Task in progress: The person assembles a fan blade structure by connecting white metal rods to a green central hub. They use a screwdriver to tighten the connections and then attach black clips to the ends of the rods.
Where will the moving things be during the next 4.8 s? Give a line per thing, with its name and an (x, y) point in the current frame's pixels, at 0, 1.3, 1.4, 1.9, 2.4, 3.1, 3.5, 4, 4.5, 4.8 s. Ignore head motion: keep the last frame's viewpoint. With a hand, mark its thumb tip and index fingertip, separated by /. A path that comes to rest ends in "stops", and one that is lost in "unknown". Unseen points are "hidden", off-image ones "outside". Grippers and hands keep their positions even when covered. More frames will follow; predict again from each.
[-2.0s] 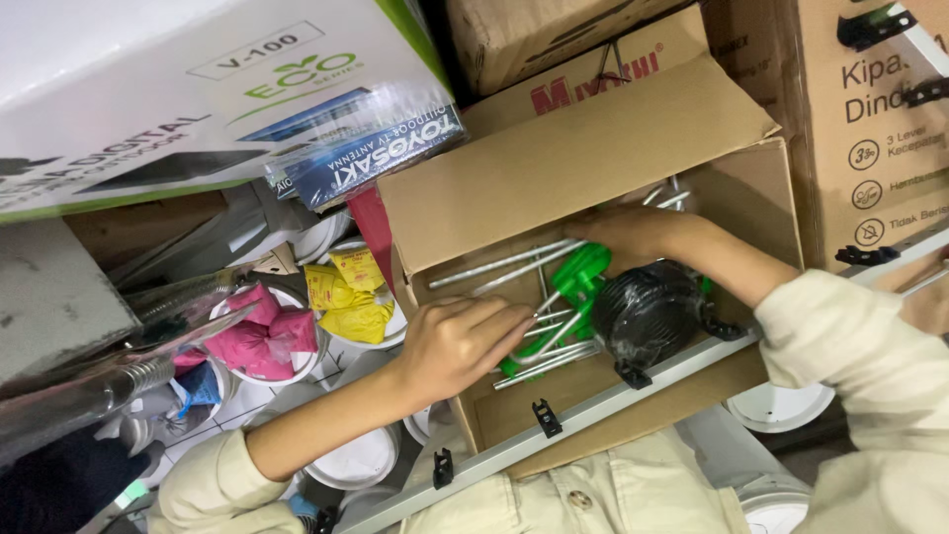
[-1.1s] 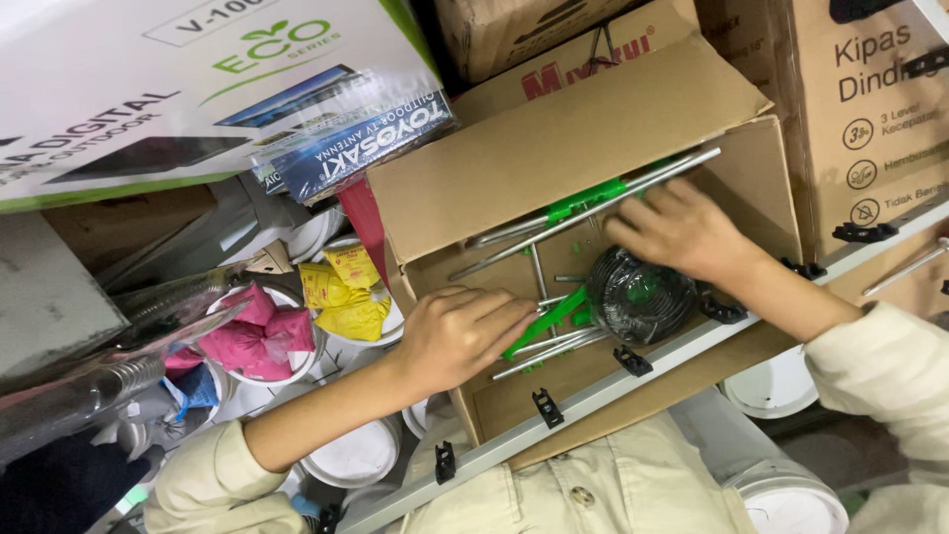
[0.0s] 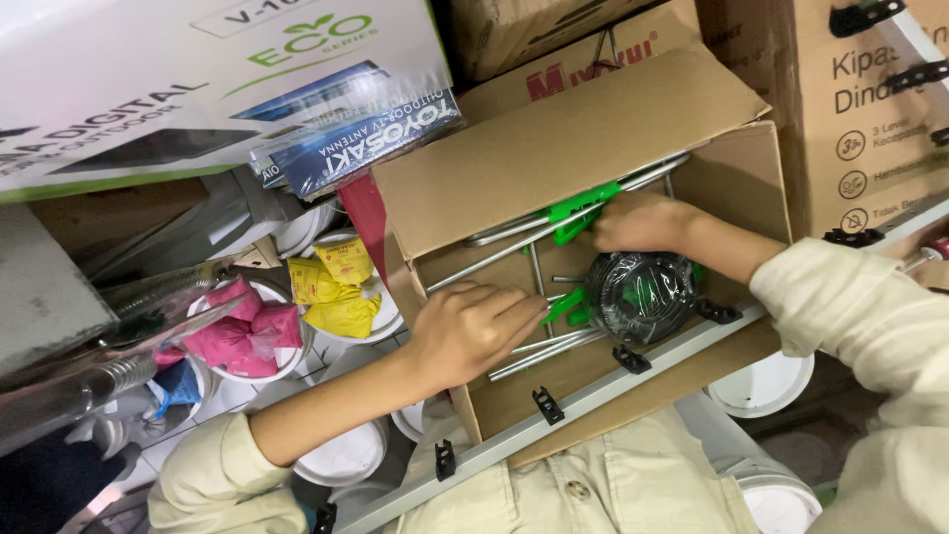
white metal rod frame with green hub and black clips: (667, 356) (667, 356) (667, 356) (667, 356) (667, 356) outside outside outside (921, 187) (932, 188)
left hand: (539, 319)/(535, 309) (537, 317)/(535, 303) (536, 312)/(534, 304) (560, 325)/(555, 311) (745, 291)/(734, 282) (835, 191)/(825, 195) (820, 208)/(804, 214) (794, 205)/(794, 195) (777, 225)/(779, 220) (790, 221)/(801, 211)
right hand: (613, 234)/(612, 229) (609, 236)/(619, 234) (612, 228)/(616, 227) (708, 251)/(711, 227) (803, 294)/(819, 280) (936, 248)/(940, 237) (934, 227)/(937, 219) (933, 214)/(940, 206) (843, 265)/(856, 259) (832, 262)/(847, 260)

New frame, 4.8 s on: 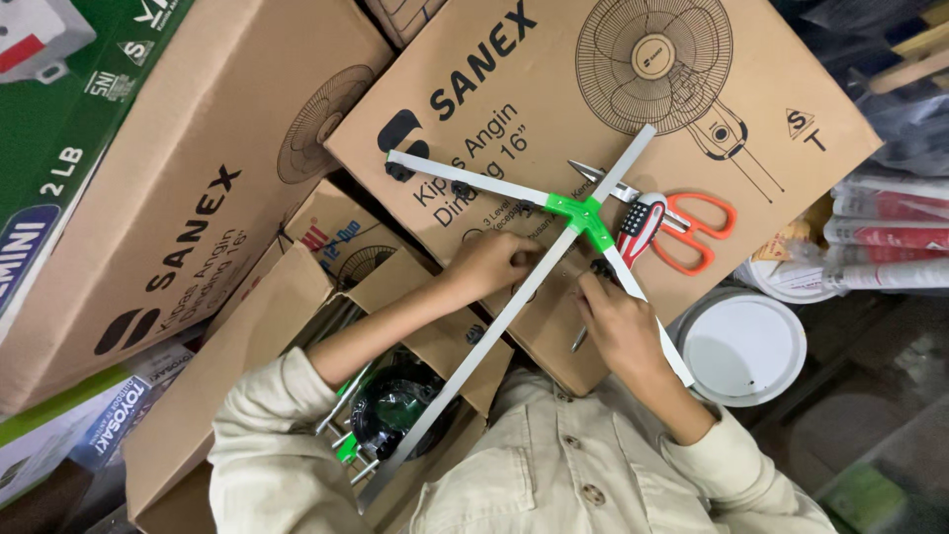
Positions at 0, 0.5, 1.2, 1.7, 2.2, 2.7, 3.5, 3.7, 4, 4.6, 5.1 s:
white metal rod frame with green hub and black clips: (580, 221) (580, 219) (583, 218) (585, 224) (584, 213) (605, 191) (608, 196) (590, 188) (542, 157) (548, 103) (586, 221)
left hand: (531, 271)/(542, 251) (535, 208)/(538, 192) (559, 190)/(537, 193) (558, 197)/(547, 198) (555, 187)/(543, 190) (571, 162)/(541, 159) (561, 164)/(569, 172) (563, 161)/(580, 164) (532, 111)/(549, 128) (561, 99)/(567, 129) (573, 223)/(596, 236)
right hand: (578, 298)/(586, 292) (593, 298)/(606, 282) (608, 282)/(631, 242) (560, 351)/(565, 327) (661, 301)/(659, 280) (629, 193)/(614, 199) (648, 191)/(703, 123) (617, 179)/(605, 168) (563, 143)/(545, 100) (601, 154)/(577, 41) (638, 175)/(615, 165)

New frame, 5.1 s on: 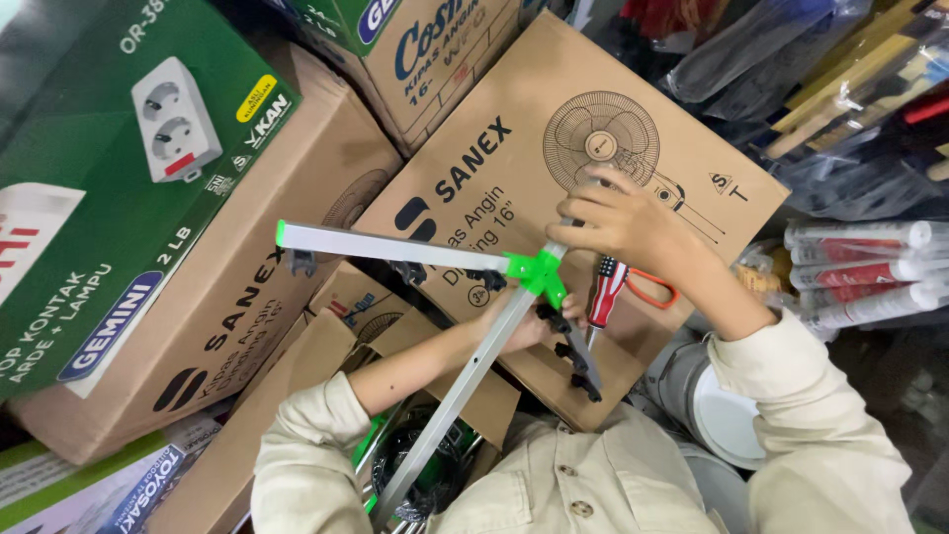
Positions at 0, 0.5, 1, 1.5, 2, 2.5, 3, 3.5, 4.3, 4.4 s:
left hand: (536, 284)/(558, 293) (515, 283)/(542, 294) (512, 286)/(524, 282) (530, 289)/(536, 283) (528, 283)/(537, 276) (526, 286)/(539, 283) stops
right hand: (579, 237)/(558, 232) (585, 241)/(560, 237) (573, 237)/(547, 231) (574, 256)/(548, 232) (551, 299)/(556, 281) (592, 252)/(586, 240) (580, 244)/(562, 232) (585, 250)/(581, 243) (583, 244)/(574, 231) (582, 244)/(574, 233)

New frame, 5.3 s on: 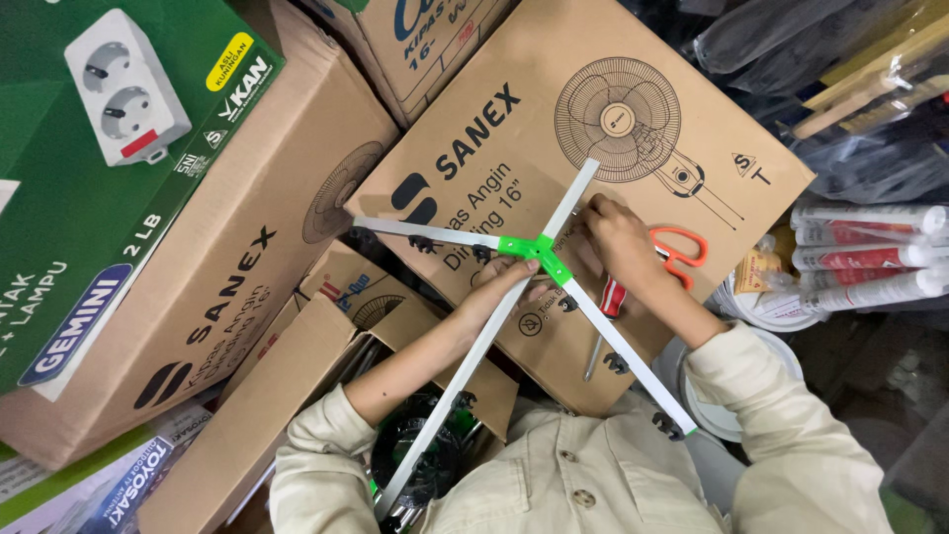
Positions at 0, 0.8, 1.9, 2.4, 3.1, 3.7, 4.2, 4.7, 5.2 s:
left hand: (531, 263)/(538, 263) (535, 265)/(542, 262) (540, 268)/(550, 259) (535, 268)/(539, 256) (551, 280)/(554, 270) (558, 288)/(557, 281) (560, 286)/(554, 273) (556, 283)/(553, 254) (555, 282)/(550, 250)
right hand: (586, 230)/(588, 222) (596, 227)/(590, 216) (587, 266)/(573, 275) (566, 280)/(573, 297) (570, 285)/(573, 296) (587, 243)/(566, 236) (560, 252)/(559, 239) (556, 267)/(547, 257) (549, 262)/(548, 254)

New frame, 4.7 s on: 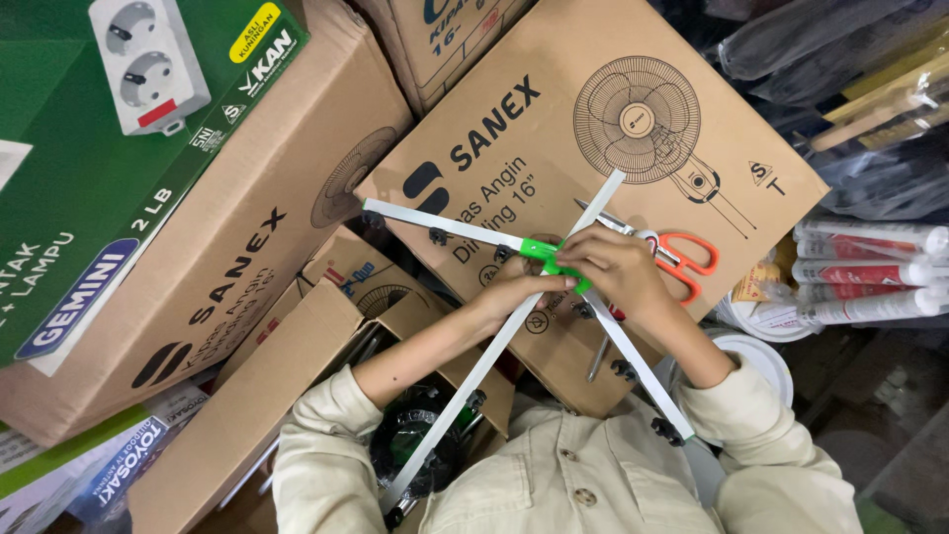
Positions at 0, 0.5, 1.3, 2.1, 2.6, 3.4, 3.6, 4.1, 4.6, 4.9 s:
screwdriver with American flag handle: (617, 309) (617, 309) (617, 309) (617, 309) (673, 301) outside outside outside hidden hidden
right hand: (573, 266)/(564, 256) (567, 261)/(566, 252) (572, 260)/(588, 214) (637, 257)/(656, 241) (660, 276)/(676, 254) (762, 252)/(786, 202) (760, 249)/(776, 202) (756, 256)/(776, 206) (643, 292)/(697, 224) (693, 314)/(726, 237)

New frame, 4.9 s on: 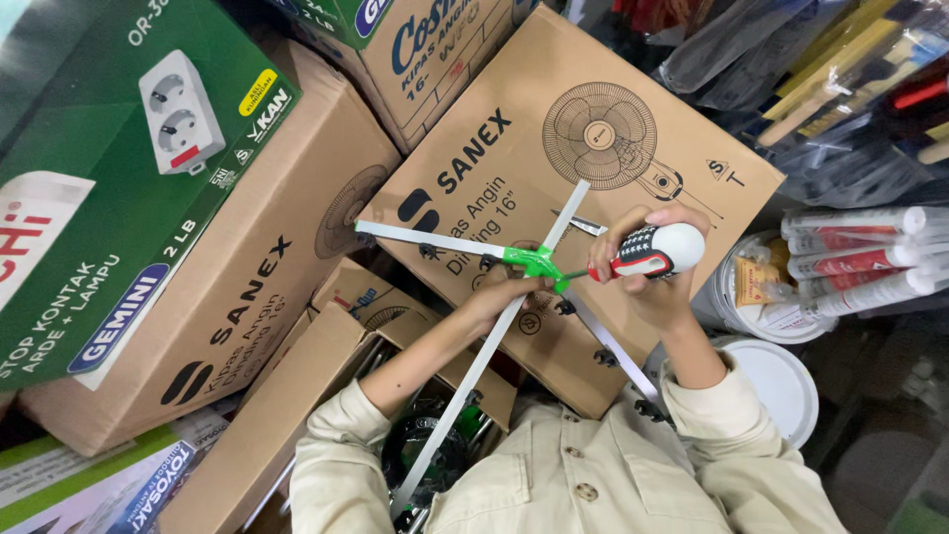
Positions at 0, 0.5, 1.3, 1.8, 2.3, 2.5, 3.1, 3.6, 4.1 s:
screwdriver with American flag handle: (638, 257) (637, 254) (642, 273) (639, 275) (643, 273) (645, 263) (646, 260) (701, 237) (614, 263)
right hand: (635, 288)/(657, 219) (636, 289)/(660, 218) (611, 286)/(665, 231) (623, 291)/(657, 233) (659, 289)/(676, 231) (709, 282)/(682, 200) (710, 262)/(684, 194) (753, 225)/(789, 184) (594, 220)/(618, 198)

